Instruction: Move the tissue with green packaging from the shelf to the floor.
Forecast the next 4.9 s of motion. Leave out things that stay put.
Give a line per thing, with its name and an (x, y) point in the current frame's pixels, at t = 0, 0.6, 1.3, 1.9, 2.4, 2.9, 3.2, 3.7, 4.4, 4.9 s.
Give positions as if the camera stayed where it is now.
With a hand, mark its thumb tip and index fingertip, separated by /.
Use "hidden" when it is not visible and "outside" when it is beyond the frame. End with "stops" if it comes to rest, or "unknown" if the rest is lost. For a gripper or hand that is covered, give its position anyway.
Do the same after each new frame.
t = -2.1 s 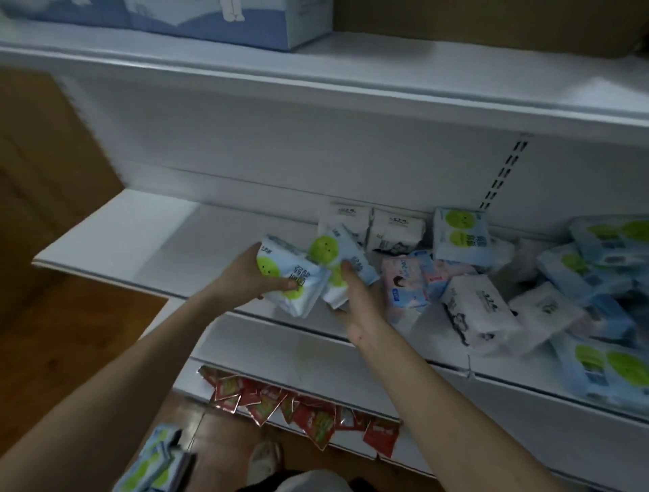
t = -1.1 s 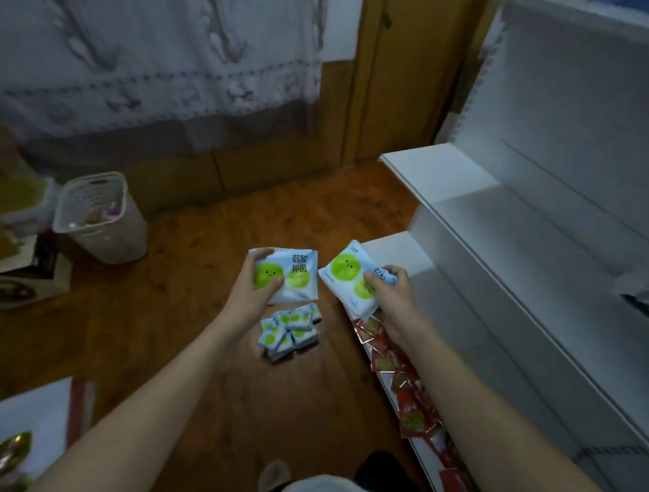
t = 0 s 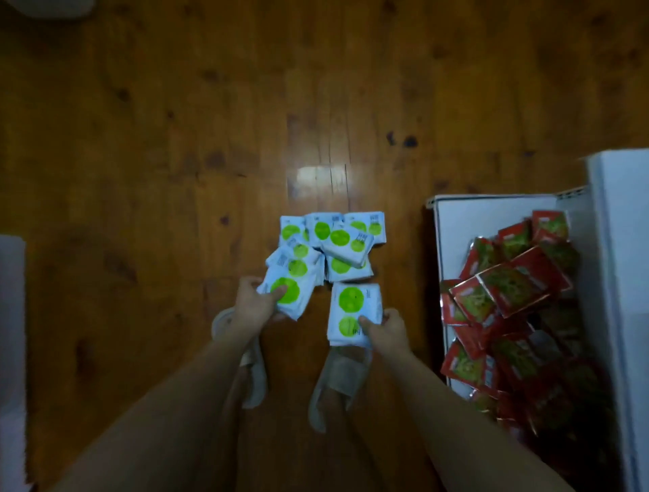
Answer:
blue tissue pack with green circles: (290, 282) (309, 236) stops
blue tissue pack with green circles: (354, 312) (342, 256) stops
left hand: (285, 288)/(264, 282) (304, 249)/(285, 242) (467, 152)/(423, 164) unknown
right hand: (361, 318)/(371, 319) (346, 272)/(364, 269) (536, 184)/(530, 215) unknown

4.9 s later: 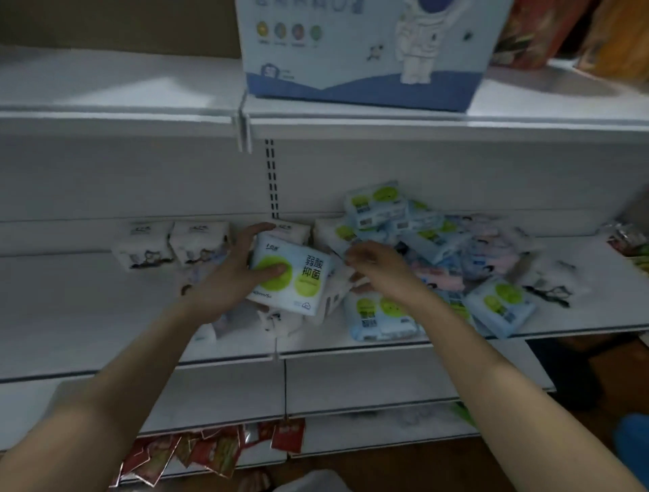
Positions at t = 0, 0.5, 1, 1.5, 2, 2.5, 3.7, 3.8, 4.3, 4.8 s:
blue tissue pack with green circles: (289, 275) (323, 338) (324, 340) (313, 372) outside outside outside outside outside outside
blue tissue pack with green circles: (381, 315) (378, 317) (378, 320) (381, 331) (253, 476) outside outside outside outside outside
left hand: (283, 265)/(276, 227) (319, 331)/(311, 302) (315, 334)/(305, 310) (312, 371)/(289, 349) outside unknown
right hand: (346, 257)/(344, 257) (379, 326)/(375, 288) (369, 344)/(360, 287) (370, 332)/(358, 286) (241, 455)/(246, 455) outside outside outside outside outside

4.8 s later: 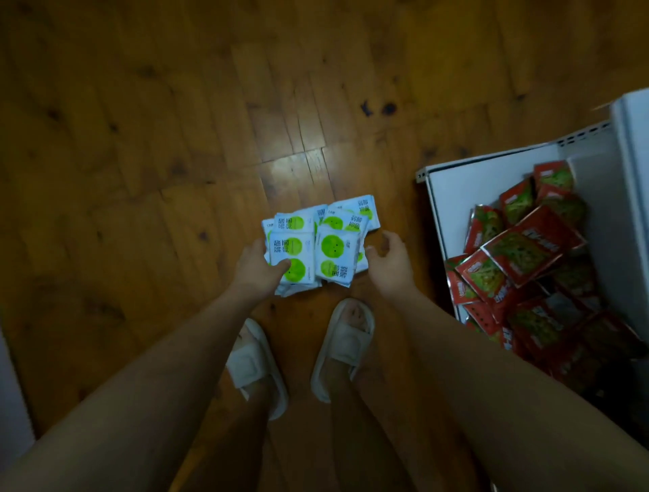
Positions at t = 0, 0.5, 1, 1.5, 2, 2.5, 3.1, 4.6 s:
left hand: (286, 262)/(264, 242) (441, 421)/(358, 296) unknown
right hand: (369, 246)/(378, 236) outside unknown

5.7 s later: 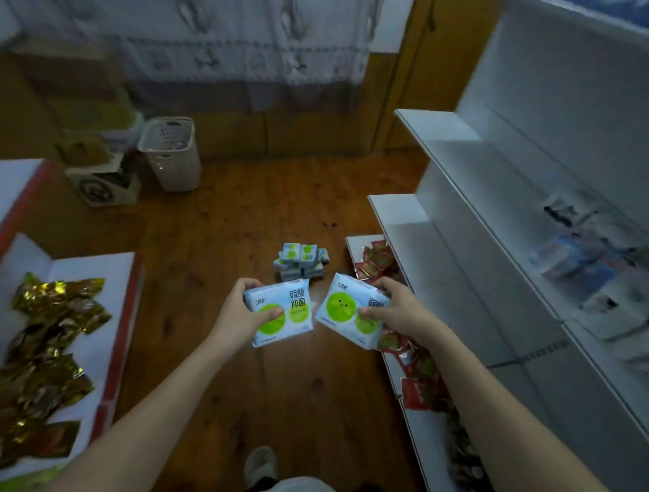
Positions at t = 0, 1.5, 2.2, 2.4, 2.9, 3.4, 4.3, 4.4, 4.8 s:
blue tissue pack with green circles: (280, 311) (288, 267) (290, 283) stops
blue tissue pack with green circles: (352, 309) (317, 270) (311, 281) stops
left hand: (279, 315)/(262, 293) (287, 258)/(284, 258) (289, 275)/(283, 273) (292, 263)/(287, 262) (311, 183)/(305, 188) (358, 143)/(354, 148) (539, 281)/(529, 282) (567, 324)/(554, 321) (635, 409)/(615, 400)
right hand: (358, 312)/(368, 298) (320, 263)/(320, 263) (317, 270)/(320, 265) (317, 255)/(318, 255) (322, 183)/(326, 183) (358, 150)/(358, 159) (551, 318)/(538, 344) (587, 374)/(569, 407) outside/(646, 486)

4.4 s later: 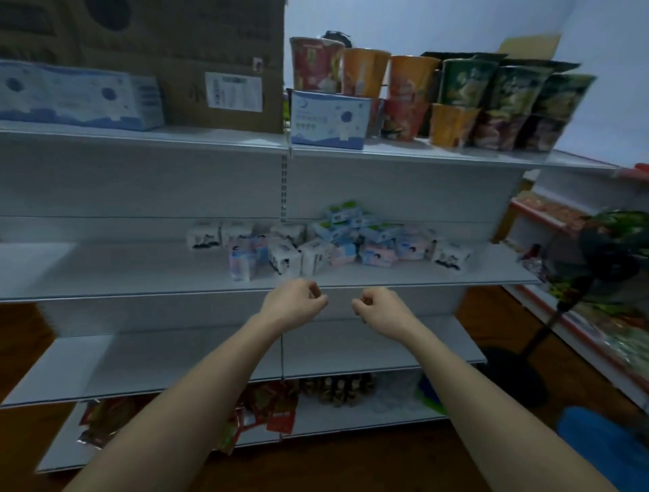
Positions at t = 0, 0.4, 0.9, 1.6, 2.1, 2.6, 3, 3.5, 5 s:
blue tissue pack with green circles: (344, 211) (344, 211) (344, 211) (346, 211) (345, 213) (318, 205) (249, 250) (118, 474) outside
blue tissue pack with green circles: hidden (370, 217) (370, 217) (366, 219) (366, 217) (345, 209) (287, 250) (180, 389) outside
left hand: (329, 294)/(320, 298) (363, 290)/(356, 294) (350, 252)/(349, 255) (346, 207)/(340, 216) (346, 212)/(342, 214) (324, 206)/(315, 210) (257, 251)/(248, 254) (102, 467)/(84, 486) outside
right hand: (354, 300)/(364, 316) (384, 286)/(390, 304) (382, 248)/(381, 254) (371, 213)/(376, 220) (371, 211)/(373, 216) (352, 200)/(355, 200) (296, 237)/(294, 240) (186, 382)/(181, 386) outside

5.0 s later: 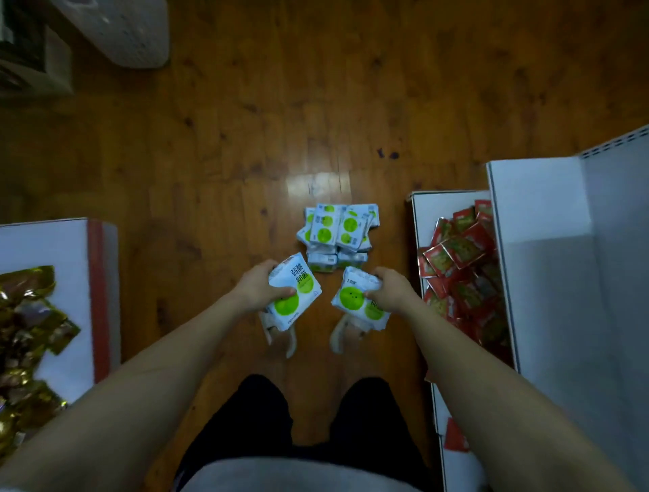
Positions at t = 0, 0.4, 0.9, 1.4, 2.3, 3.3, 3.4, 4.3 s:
blue tissue pack with green circles: (292, 291) (319, 245) (323, 226) (324, 227) (324, 227) hidden hidden hidden
blue tissue pack with green circles: (362, 298) (359, 254) (351, 234) (350, 237) (350, 237) hidden hidden hidden
left hand: (295, 293)/(283, 275) (319, 241)/(312, 229) (326, 225)/(311, 220) (359, 208)/(338, 193) outside unknown
right hand: (363, 295)/(370, 283) (361, 242)/(365, 234) (362, 219)/(365, 214) (372, 201)/(382, 211) outside unknown

